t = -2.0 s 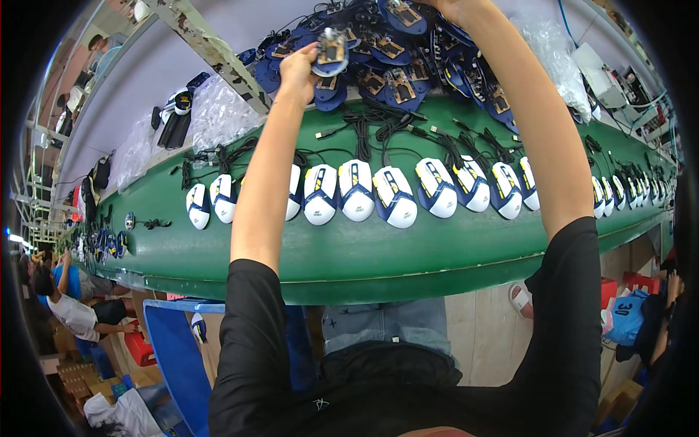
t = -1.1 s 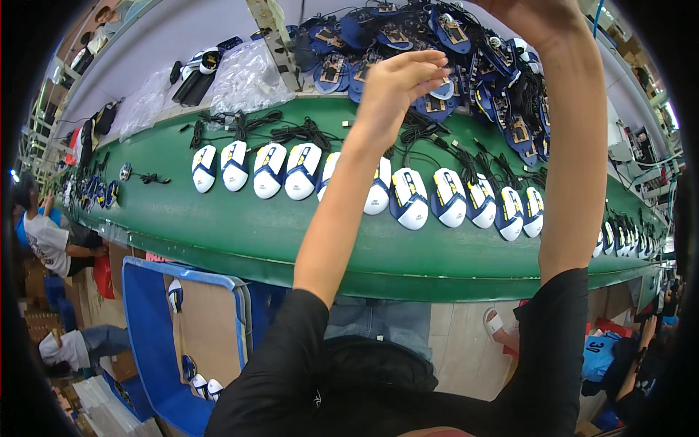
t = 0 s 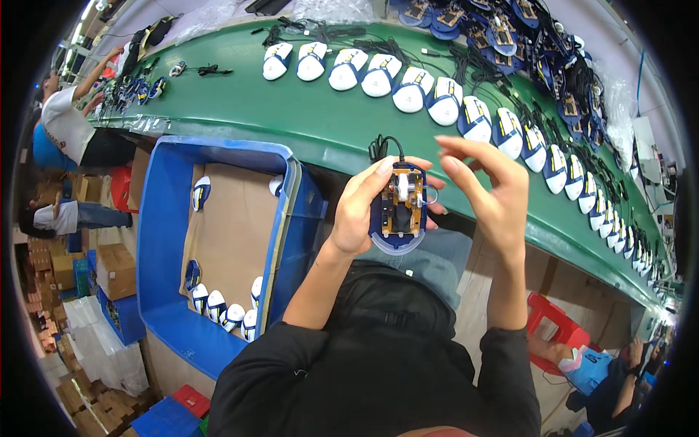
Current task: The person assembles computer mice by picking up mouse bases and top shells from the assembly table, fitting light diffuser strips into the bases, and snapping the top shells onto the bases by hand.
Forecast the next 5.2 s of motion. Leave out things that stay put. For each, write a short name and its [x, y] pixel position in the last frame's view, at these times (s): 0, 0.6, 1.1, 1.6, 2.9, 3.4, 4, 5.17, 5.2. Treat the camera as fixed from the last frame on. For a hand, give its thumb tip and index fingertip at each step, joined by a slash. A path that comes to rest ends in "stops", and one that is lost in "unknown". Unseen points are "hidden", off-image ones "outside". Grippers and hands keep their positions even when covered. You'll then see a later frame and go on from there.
blue mouse base with circuit board and light strip: [398, 208] [397, 219] [402, 225] [407, 197] [372, 113] [386, 155] [387, 148] [388, 162] [385, 161]
left hand: [383, 160]/[426, 164] [382, 171]/[417, 179] [393, 176]/[432, 187] [397, 168]/[422, 162] [387, 105]/[354, 73] [396, 151]/[375, 124] [395, 139]/[374, 125] [399, 162]/[381, 141] [398, 163]/[380, 142]
right hand: [446, 166]/[448, 138] [424, 210]/[424, 184] [435, 213]/[441, 204] [418, 203]/[425, 202] [459, 121]/[454, 115] [379, 32]/[378, 28] [379, 18]/[380, 15] outside outside

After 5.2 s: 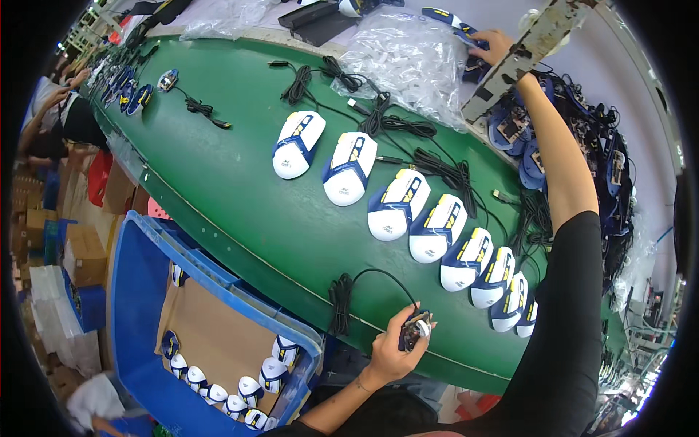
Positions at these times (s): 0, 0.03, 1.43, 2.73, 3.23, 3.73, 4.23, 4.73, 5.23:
blue mouse base with circuit board and light strip: [414, 330] [411, 329] [421, 374] [415, 348] [403, 372] [403, 370] [356, 338] hidden hidden
white and blue mouse top shell: [472, 36] [464, 34] [476, 373] [414, 381] [414, 413] [407, 407] [344, 436] [215, 53] [284, 153]
left hand: [424, 331]/[413, 303] [423, 331]/[412, 304] [436, 377]/[438, 345] [411, 349]/[425, 315] [392, 371]/[403, 342] [398, 339]/[414, 335] [428, 330]/[426, 327] [434, 332]/[430, 328] [440, 335]/[441, 311]
right hand: [467, 45]/[472, 31] [464, 44]/[470, 30] [481, 343]/[484, 314] [435, 354]/[437, 329] [408, 388]/[429, 363] [412, 384]/[420, 362] [421, 364]/[373, 284] [211, 1]/[229, 8] [285, 142]/[296, 146]

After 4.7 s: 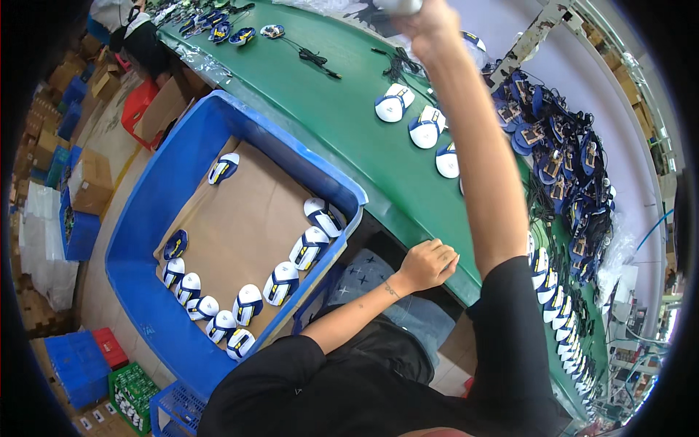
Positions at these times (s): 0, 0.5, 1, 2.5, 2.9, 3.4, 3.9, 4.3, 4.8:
white and blue mouse top shell: [398, 4] [369, 91] [376, 99] stops
white and blue mouse top shell: [242, 36] [242, 36] [242, 36] [242, 36] [242, 36] [242, 36] [242, 36] [253, 40] [331, 49]
left hand: [455, 259]/[452, 255] [455, 274]/[458, 250] [439, 269]/[439, 252] [429, 244]/[426, 241] [441, 249]/[439, 247] [490, 127]/[480, 117] [283, 99]/[278, 88] [257, 53]/[241, 35] [328, 72]/[325, 46]
right hand: outside [365, 89]/[368, 98] [359, 133]/[361, 153] [455, 254]/[456, 260] [465, 255]/[465, 259] [470, 253]/[468, 257] [472, 255]/[471, 259] [473, 273]/[473, 278] [438, 204]/[439, 200]

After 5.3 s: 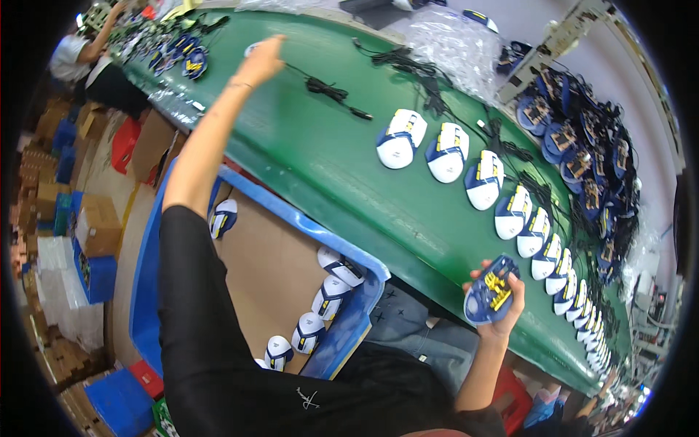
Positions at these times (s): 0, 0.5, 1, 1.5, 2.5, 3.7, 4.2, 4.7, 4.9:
white and blue mouse top shell: [490, 291] [496, 323] [500, 321] [502, 278] [516, 289] [511, 295] [510, 287] [512, 275] [509, 291]
blue mouse base with circuit board and light strip: [253, 50] [262, 67] [267, 87] [323, 86] [479, 327] [440, 319] [424, 304] [433, 310] [436, 314]
left hand: [281, 56]/[284, 36] [265, 74]/[265, 56] [278, 95]/[256, 90] [313, 66]/[323, 71] [449, 248]/[456, 236] [436, 288]/[435, 273] [435, 271]/[423, 243] [448, 282]/[446, 255] [449, 286]/[448, 254]
right hand: [514, 275]/[490, 263] [519, 311]/[495, 303] [528, 298]/[503, 294] [483, 271]/[509, 257] [484, 256]/[506, 249] [432, 308]/[441, 301] [502, 281]/[514, 265] [507, 272]/[518, 256] [520, 284]/[517, 265]

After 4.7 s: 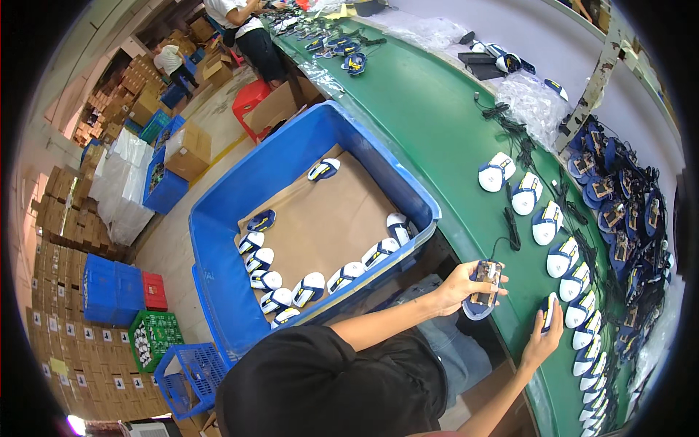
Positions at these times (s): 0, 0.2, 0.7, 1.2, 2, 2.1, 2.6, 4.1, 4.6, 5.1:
white and blue mouse top shell: [548, 312] [543, 322] [532, 306] [508, 281] [501, 283] [504, 283] [544, 223] [488, 163] [494, 169] [494, 169]
blue mouse base with circuit board and light strip: [483, 288] [483, 291] [484, 284] [489, 285] [486, 288] [488, 287] [536, 227] hidden hidden hidden
blue mouse base with circuit board and cable: [652, 212] [652, 212] [652, 212] [652, 212] [652, 212] [652, 212] [652, 212] [652, 212] [652, 212] [643, 196]
left hand: [497, 285]/[502, 267] [498, 287]/[503, 266] [500, 282]/[502, 261] [493, 254]/[515, 262] [489, 272]/[503, 263] [486, 268]/[496, 259] [495, 269]/[495, 271] [486, 287]/[489, 276] [485, 280]/[485, 278] [477, 282]/[474, 283]
right hand: [544, 314]/[557, 301] [553, 323]/[555, 307] [549, 310]/[536, 285] [488, 286]/[509, 272] [481, 309]/[526, 294] [480, 307]/[515, 296] [560, 244]/[546, 227] [465, 170]/[491, 153] [531, 248]/[544, 238] [635, 198]/[654, 204]

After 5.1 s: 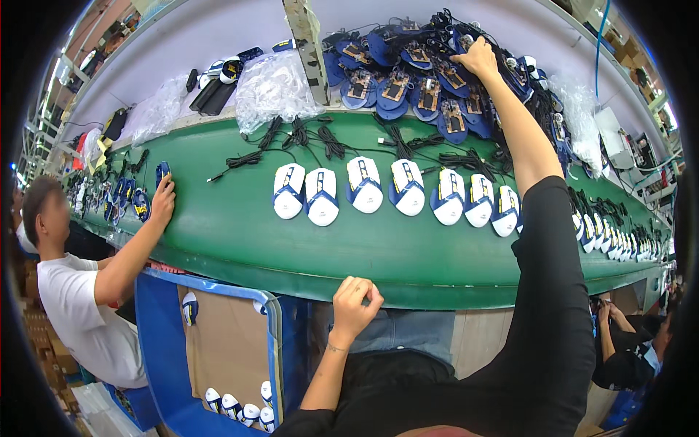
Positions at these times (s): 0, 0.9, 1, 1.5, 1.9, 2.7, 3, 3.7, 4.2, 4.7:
blue mouse base with circuit board and cable: [463, 44] hidden hidden hidden hidden [276, 308] [293, 307] [281, 330] [283, 326] [276, 294]
left hand: [373, 287]/[370, 292] [367, 285]/[364, 289] [367, 285]/[364, 289] [362, 284]/[361, 286] [357, 260]/[358, 254] [215, 187]/[233, 182] [280, 275]/[315, 253] [289, 284]/[315, 265] [299, 290]/[316, 270] [309, 266]/[296, 251]
right hand: [456, 53]/[480, 39] outside outside outside outside [303, 289]/[320, 222] [311, 307]/[318, 257] [336, 294]/[330, 286] [333, 297]/[339, 298] [325, 265]/[319, 263]

